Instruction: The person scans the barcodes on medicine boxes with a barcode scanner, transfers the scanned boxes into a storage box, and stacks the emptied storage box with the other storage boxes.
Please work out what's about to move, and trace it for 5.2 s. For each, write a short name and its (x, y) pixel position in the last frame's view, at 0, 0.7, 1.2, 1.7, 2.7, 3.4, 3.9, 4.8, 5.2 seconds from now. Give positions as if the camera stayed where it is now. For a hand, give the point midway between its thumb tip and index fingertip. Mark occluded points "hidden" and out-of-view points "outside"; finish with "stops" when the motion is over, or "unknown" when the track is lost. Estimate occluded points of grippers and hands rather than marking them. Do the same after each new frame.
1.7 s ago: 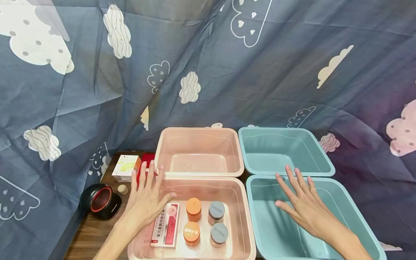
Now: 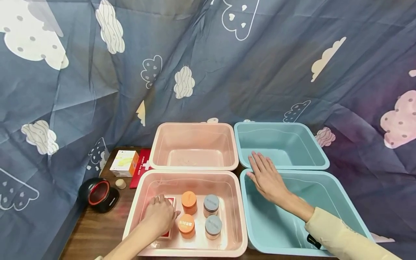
red and white medicine box: (166, 216) (169, 211) (170, 211) (162, 199) (115, 196) (117, 192) (138, 161) (194, 149) (195, 149)

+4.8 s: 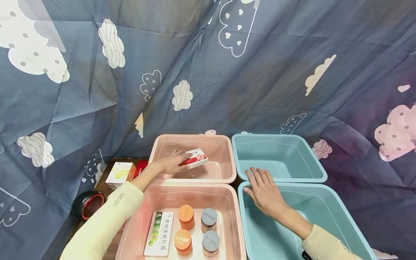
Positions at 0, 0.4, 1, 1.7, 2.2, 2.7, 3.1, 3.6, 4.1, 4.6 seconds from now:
red and white medicine box: (191, 160) (192, 159) (189, 175) stops
green and white medicine box: (159, 233) (159, 233) (159, 233) (159, 233) (160, 229) (162, 225) (164, 222) (156, 205) (104, 202) (99, 220)
left hand: (198, 162) (199, 162) (193, 161) (171, 232) unknown

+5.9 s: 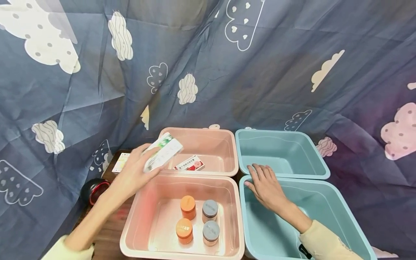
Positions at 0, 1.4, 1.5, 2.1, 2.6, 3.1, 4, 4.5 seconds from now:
green and white medicine box: (161, 152) (194, 157) (193, 159) (194, 161) (189, 161) stops
orange bottle: (188, 207) (188, 207) (188, 207) (188, 207) (188, 207) (189, 207) (184, 204) (119, 182)
left hand: (165, 159) (197, 158) (196, 160) (207, 161) (209, 187) (197, 205) (189, 200) (125, 179)

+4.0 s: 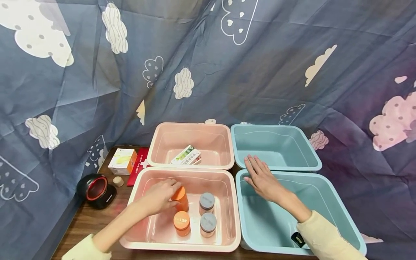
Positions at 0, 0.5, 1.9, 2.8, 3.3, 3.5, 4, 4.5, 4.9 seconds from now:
orange bottle: (181, 198) (116, 177) (176, 136) (249, 136) (249, 138) (249, 140) (242, 158) stops
left hand: (187, 194) (123, 173) (185, 132) (259, 130) (257, 135) (256, 136) (254, 127) (203, 177) (194, 218)

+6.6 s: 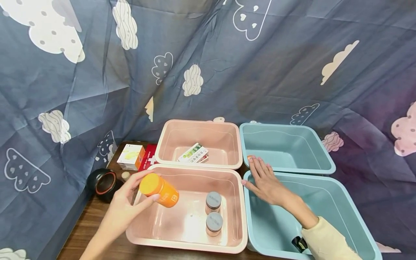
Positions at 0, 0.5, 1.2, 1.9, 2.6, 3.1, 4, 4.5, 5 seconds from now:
orange bottle: (159, 190) (100, 187) (107, 192) (110, 189) (196, 135) (255, 133) (255, 145) (269, 154) (269, 154)
left hand: (163, 183) (108, 178) (111, 185) (114, 180) (205, 127) (265, 124) (267, 144) (255, 134) (220, 199)

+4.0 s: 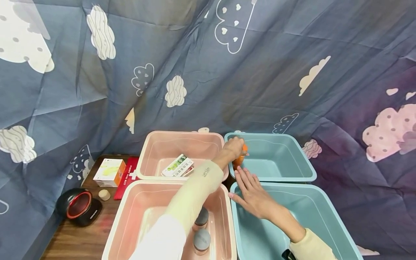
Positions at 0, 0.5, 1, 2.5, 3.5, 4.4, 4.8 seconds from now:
orange bottle: (240, 154) (254, 163) stops
gray-capped bottle: (201, 218) (201, 218) (201, 218) (194, 212) (92, 197) (77, 211) (85, 206)
left hand: (252, 152) (240, 144) (207, 213) (202, 208) (98, 190) (84, 202) (92, 198)

